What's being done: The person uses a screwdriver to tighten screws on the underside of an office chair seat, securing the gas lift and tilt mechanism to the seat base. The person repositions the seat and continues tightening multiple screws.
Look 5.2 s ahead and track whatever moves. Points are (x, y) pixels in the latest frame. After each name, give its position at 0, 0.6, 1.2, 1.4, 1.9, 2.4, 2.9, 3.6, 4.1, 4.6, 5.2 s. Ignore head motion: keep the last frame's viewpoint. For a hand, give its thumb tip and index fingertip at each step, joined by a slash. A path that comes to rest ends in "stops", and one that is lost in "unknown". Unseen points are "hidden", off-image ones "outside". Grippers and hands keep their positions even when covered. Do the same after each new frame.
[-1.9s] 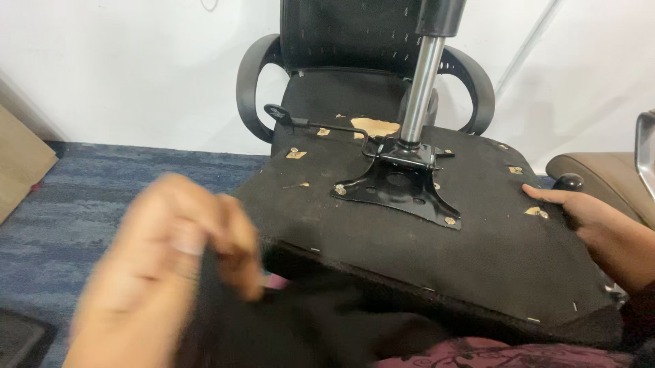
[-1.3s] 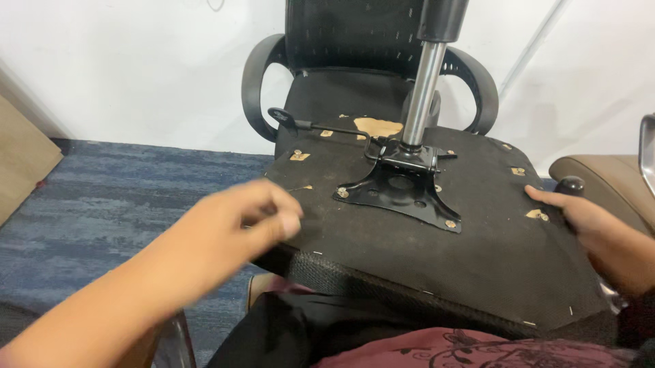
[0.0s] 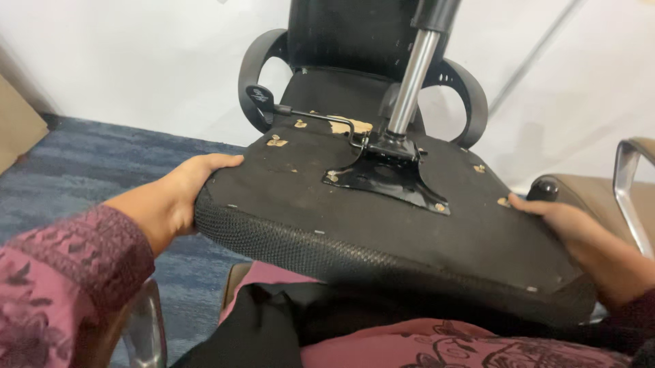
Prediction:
black chair seat with gas lift mechanism: (387, 208) (403, 208) (402, 224) (392, 214) (388, 221) (392, 225) (384, 215) stops
black-handled screwdriver: (541, 191) (566, 190) (545, 194) (534, 181) (520, 190) (514, 188) (480, 89) (473, 95) (408, 119) (384, 137) (365, 123)
left hand: (238, 155)/(252, 179) (215, 173)/(239, 187) (227, 211)/(253, 222) (227, 207)/(251, 217) (245, 215)/(266, 228) (410, 315)/(436, 300) (362, 337)/(358, 332) (364, 196)/(356, 190) (333, 205)/(335, 200) (337, 199)/(338, 195) (346, 191)/(346, 184)
right hand: (512, 196)/(501, 212) (530, 199)/(527, 241) (514, 212)/(506, 245) (506, 203)/(496, 231) (493, 190)/(482, 211) (491, 188)/(508, 188) (477, 82)/(456, 88) (461, 76)/(462, 76) (400, 84)/(396, 110) (367, 123)/(375, 134) (357, 129)/(355, 105)

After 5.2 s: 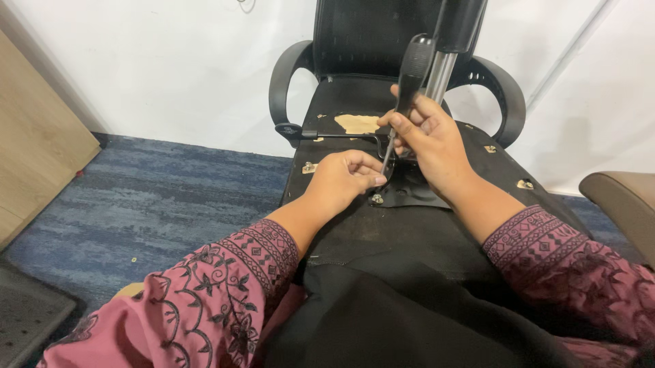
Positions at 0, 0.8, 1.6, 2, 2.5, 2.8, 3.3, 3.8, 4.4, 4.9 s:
black-handled screwdriver: (402, 109) (391, 114) (387, 114) (376, 120) (383, 112) (381, 111) (380, 112) (377, 114) (381, 115) (382, 117)
left hand: (384, 180)/(383, 172) (382, 166)/(383, 169) (385, 148)/(379, 142) (388, 152)/(389, 142) (378, 144)/(382, 135) (379, 143)/(383, 134) (378, 143)/(381, 133) (379, 143)/(387, 136) (383, 145)/(386, 139) (387, 150)/(385, 143)
right hand: (394, 115)/(392, 91) (385, 124)/(383, 99) (383, 124)/(379, 107) (386, 127)/(374, 114) (457, 94)/(389, 98) (408, 111)/(398, 86) (385, 147)/(375, 116) (385, 132)/(378, 122) (389, 131)/(379, 125) (392, 135)/(375, 123)

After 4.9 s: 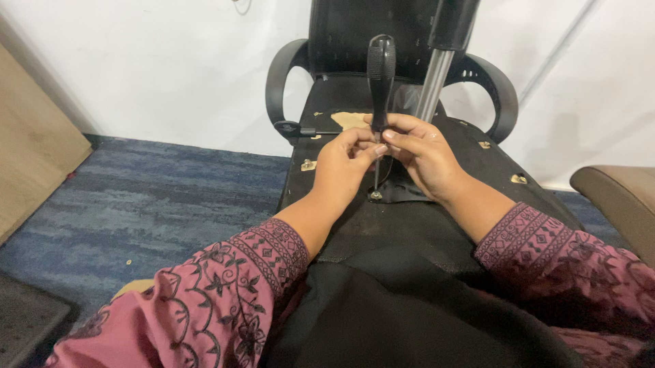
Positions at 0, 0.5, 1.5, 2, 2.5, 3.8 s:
black-handled screwdriver: (379, 116) (383, 119) (387, 122) (385, 122) (386, 122) (416, 121)
left hand: (383, 148)/(381, 142) (387, 157)/(380, 151) (381, 195)/(380, 192) (364, 133)/(378, 132) (377, 138)/(387, 133) (381, 196)/(377, 190)
right hand: (389, 133)/(371, 121) (385, 135)/(386, 121) (387, 137)/(390, 125) (389, 133)/(381, 127) (400, 130)/(381, 122) (418, 121)/(422, 118)

